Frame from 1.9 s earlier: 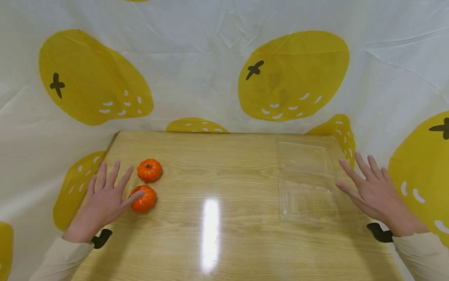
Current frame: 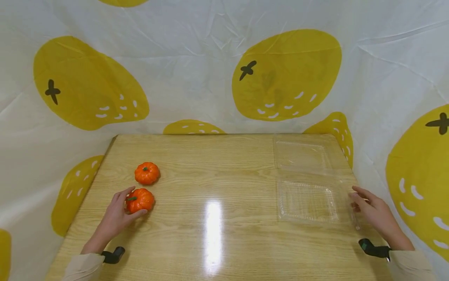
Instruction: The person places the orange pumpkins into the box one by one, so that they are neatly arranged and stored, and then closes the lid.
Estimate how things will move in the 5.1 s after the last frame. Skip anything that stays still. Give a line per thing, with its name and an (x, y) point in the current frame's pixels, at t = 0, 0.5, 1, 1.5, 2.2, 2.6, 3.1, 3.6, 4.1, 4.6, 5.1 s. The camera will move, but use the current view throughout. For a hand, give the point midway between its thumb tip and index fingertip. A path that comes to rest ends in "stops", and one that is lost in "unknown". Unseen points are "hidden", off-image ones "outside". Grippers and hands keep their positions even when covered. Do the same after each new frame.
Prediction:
small orange pumpkin: (140, 201) (141, 201) (142, 201) (142, 200) (147, 192) (151, 189) (161, 183) (166, 181) (171, 181) (178, 179) (188, 178)
clear plastic clamshell box: (307, 183) (307, 183) (306, 184) (305, 183) (303, 183) (299, 183) (292, 183) (285, 182) (277, 183) (270, 183) (261, 183)
left hand: (144, 201) (144, 200) (144, 200) (144, 199) (150, 191) (155, 189) (165, 184) (171, 181) (175, 181) (183, 180) (194, 179)
right hand: (359, 191) (356, 195) (351, 197) (351, 198) (347, 198) (343, 197) (337, 195) (329, 194) (321, 194) (312, 193) (303, 193)

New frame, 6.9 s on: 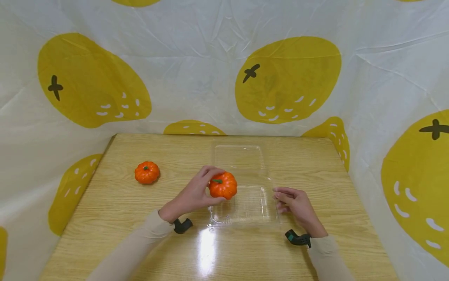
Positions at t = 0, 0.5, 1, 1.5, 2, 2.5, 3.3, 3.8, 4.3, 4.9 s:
small orange pumpkin: (223, 186) (228, 188) (231, 191) (236, 193) (240, 195) (243, 197) (245, 200) (248, 203) stops
left hand: (230, 188) (235, 190) (240, 193) (244, 194) (249, 195) (252, 198) (254, 201) (252, 200) (249, 196) (242, 190)
right hand: (280, 193) (277, 192) (275, 192) (274, 191) (272, 191) stops

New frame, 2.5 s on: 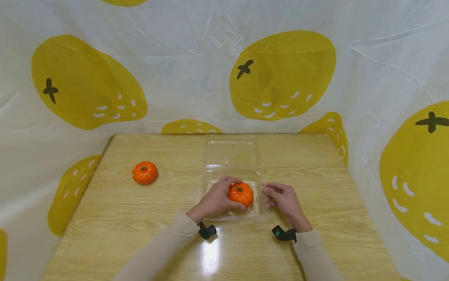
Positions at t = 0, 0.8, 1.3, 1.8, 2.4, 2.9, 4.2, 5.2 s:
left hand: (249, 196) (250, 199) (248, 198) (245, 194) (238, 189) (228, 183) (192, 172) (161, 161)

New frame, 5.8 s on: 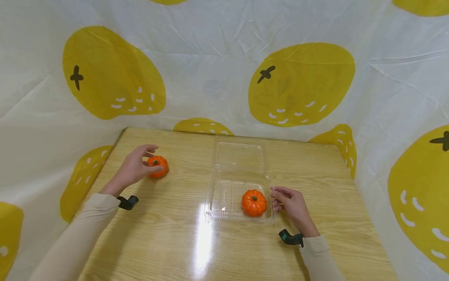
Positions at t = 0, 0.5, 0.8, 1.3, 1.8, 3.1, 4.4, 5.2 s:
small orange pumpkin: (157, 166) (157, 166) (157, 166) (157, 166) (157, 166) (157, 167) (164, 164) (177, 166)
left hand: (163, 158) (156, 161) (154, 164) (153, 167) (156, 167) (157, 168) (165, 166) (177, 167)

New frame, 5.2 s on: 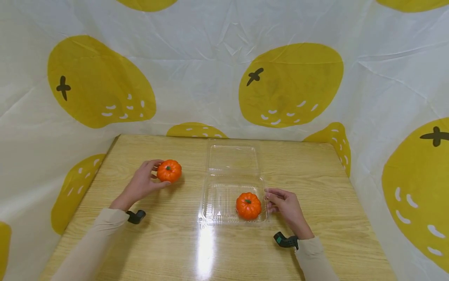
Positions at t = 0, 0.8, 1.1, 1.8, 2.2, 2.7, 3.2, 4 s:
small orange pumpkin: (169, 172) (184, 172) (191, 172) (204, 178) (211, 183) (218, 190) (222, 195) (224, 201)
left hand: (170, 173) (185, 174) (191, 175) (205, 181) (212, 185) (220, 191) (225, 196) (227, 199)

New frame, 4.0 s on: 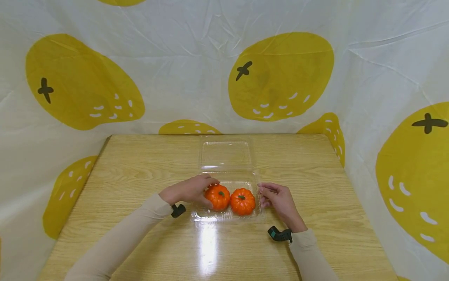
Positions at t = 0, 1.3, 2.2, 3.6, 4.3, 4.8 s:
left hand: (220, 196) (211, 168) (198, 155) (202, 154) (203, 153) (202, 148)

